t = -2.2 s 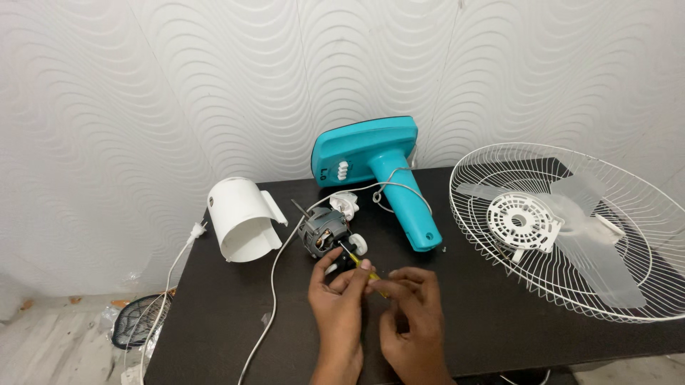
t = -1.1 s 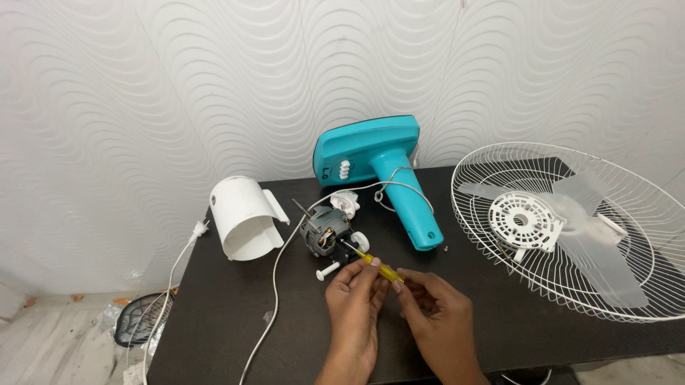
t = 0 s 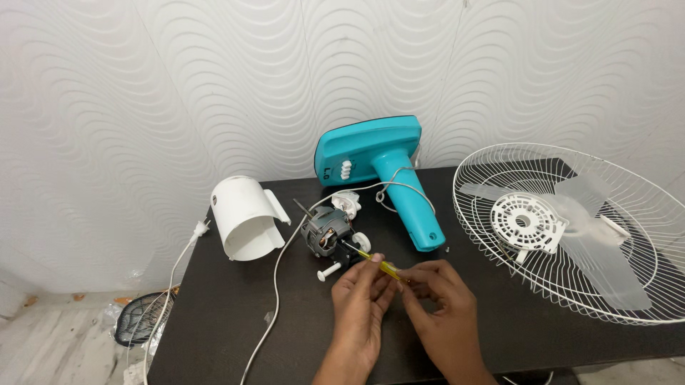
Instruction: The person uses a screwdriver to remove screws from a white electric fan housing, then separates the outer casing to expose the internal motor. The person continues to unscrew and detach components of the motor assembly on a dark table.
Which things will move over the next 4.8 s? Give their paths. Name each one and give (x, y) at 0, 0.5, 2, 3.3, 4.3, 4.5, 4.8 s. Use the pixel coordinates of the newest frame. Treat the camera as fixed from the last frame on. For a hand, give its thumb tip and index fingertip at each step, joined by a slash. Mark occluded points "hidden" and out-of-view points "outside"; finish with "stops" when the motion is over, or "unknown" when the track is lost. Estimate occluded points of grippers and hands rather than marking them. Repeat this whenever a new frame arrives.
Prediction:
yellow-handled screwdriver: (380, 264) (383, 267) (309, 270) (314, 273) stops
left hand: (375, 257)/(386, 263) (380, 259)/(386, 266) (328, 268)/(322, 262) (331, 273)/(324, 267) stops
right hand: (401, 286)/(401, 271) (401, 286)/(400, 270) (345, 245)/(356, 236) (402, 274)/(396, 259) (449, 282)/(445, 274) (461, 279)/(456, 257) (459, 269)/(455, 263)

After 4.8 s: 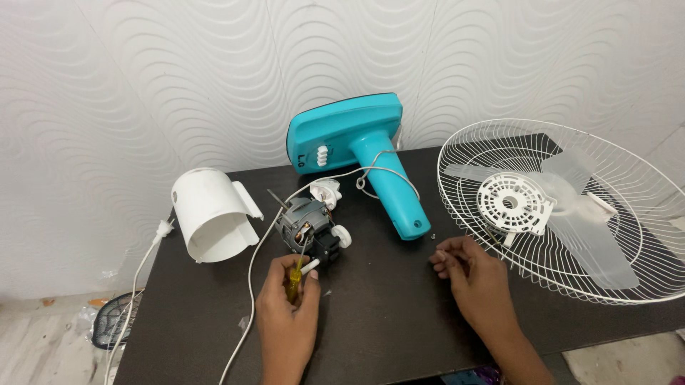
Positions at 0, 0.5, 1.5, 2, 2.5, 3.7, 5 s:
yellow-handled screwdriver: (296, 274) (296, 274) (295, 278) (323, 286) (342, 293) (385, 246) (387, 272)
grey metal fan motor assembly: (308, 227) (308, 227) (308, 227) (308, 227) (308, 227) (331, 246) (322, 244)
left hand: (313, 273)/(305, 267) (311, 274)/(305, 268) (312, 275)/(306, 269) (338, 290)/(343, 279) (358, 305)/(348, 274) (366, 297)/(349, 272) (341, 269)/(304, 223)
right hand: (444, 256)/(440, 250) (443, 247)/(442, 240) (440, 243)/(441, 235) (351, 309)/(348, 278) (338, 315)/(329, 300) (378, 252)/(371, 252) (382, 267)/(377, 261)

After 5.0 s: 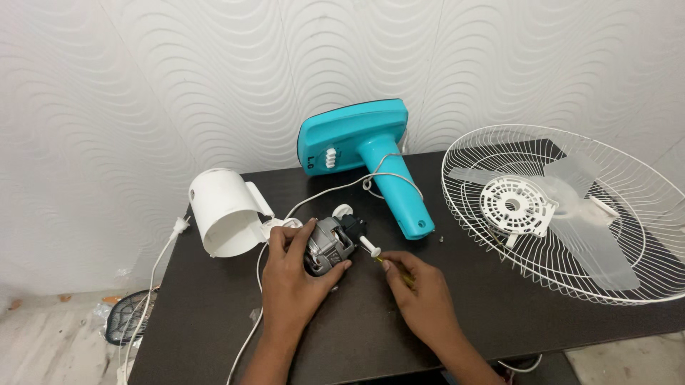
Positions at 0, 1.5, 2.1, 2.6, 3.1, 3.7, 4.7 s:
yellow-handled screwdriver: (392, 269) (389, 263) (391, 266) (381, 270) (386, 227) (368, 223) (381, 274)
left hand: (347, 265)/(312, 221) (345, 263)/(307, 222) (345, 263)/(308, 222) (342, 259)/(317, 216) (339, 267)/(316, 220) (335, 269)/(316, 223) (372, 267)/(385, 280)
right hand: (387, 265)/(382, 259) (381, 265)/(378, 255) (379, 268)/(374, 253) (379, 278)/(373, 262) (386, 232)/(395, 213) (365, 222)/(369, 198) (393, 296)/(389, 279)

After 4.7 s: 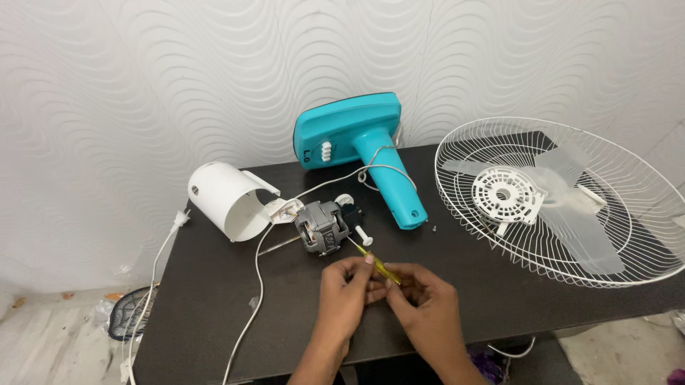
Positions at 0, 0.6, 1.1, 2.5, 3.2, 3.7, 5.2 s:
left hand: (368, 256)/(381, 270) (376, 257)/(372, 279) (378, 257)/(373, 283) (374, 256)/(371, 278) (374, 257)/(373, 280) (375, 258)/(371, 280) (334, 247)/(316, 210)
right hand: (389, 284)/(385, 269) (383, 293)/(385, 277) (385, 292)/(387, 277) (385, 284)/(384, 273) (380, 289)/(382, 276) (378, 294)/(382, 265) (366, 258)/(368, 247)

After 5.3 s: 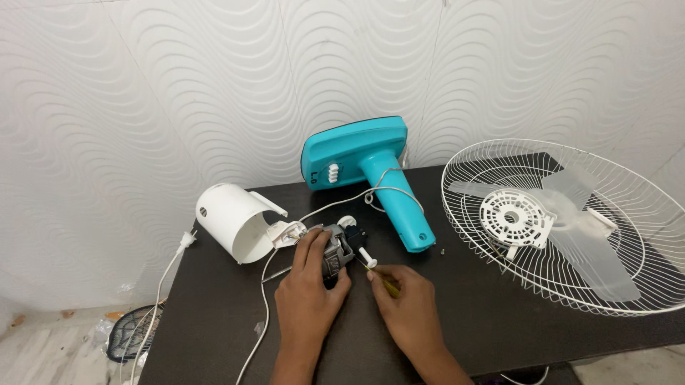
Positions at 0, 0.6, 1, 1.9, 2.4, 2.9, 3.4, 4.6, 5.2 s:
yellow-handled screwdriver: (380, 279) (374, 280) (375, 279) (372, 279) (368, 277) (370, 274) (367, 284) (383, 288) (375, 295)
left hand: (343, 270)/(324, 232) (342, 271)/(323, 232) (343, 271)/(324, 232) (343, 270)/(323, 232) (343, 271)/(324, 232) (343, 271)/(324, 231) (343, 272)/(327, 234) (343, 269)/(319, 232) (372, 281)/(365, 273)
right hand: (372, 277)/(375, 271) (363, 288)/(366, 272) (372, 290)/(362, 271) (373, 294)/(371, 275) (370, 286)/(362, 263) (367, 282)/(373, 271) (374, 308)/(367, 285) (381, 295)/(382, 283) (378, 316)/(376, 295)

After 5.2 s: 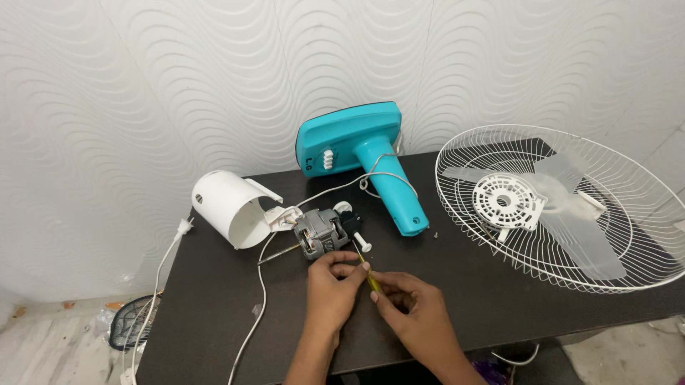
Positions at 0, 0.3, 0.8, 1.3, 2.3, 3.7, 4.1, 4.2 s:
left hand: (367, 262)/(359, 255) (363, 264)/(358, 259) (366, 265)/(356, 260) (368, 266)/(358, 261) (373, 263)/(365, 273) (365, 255)/(365, 276) stops

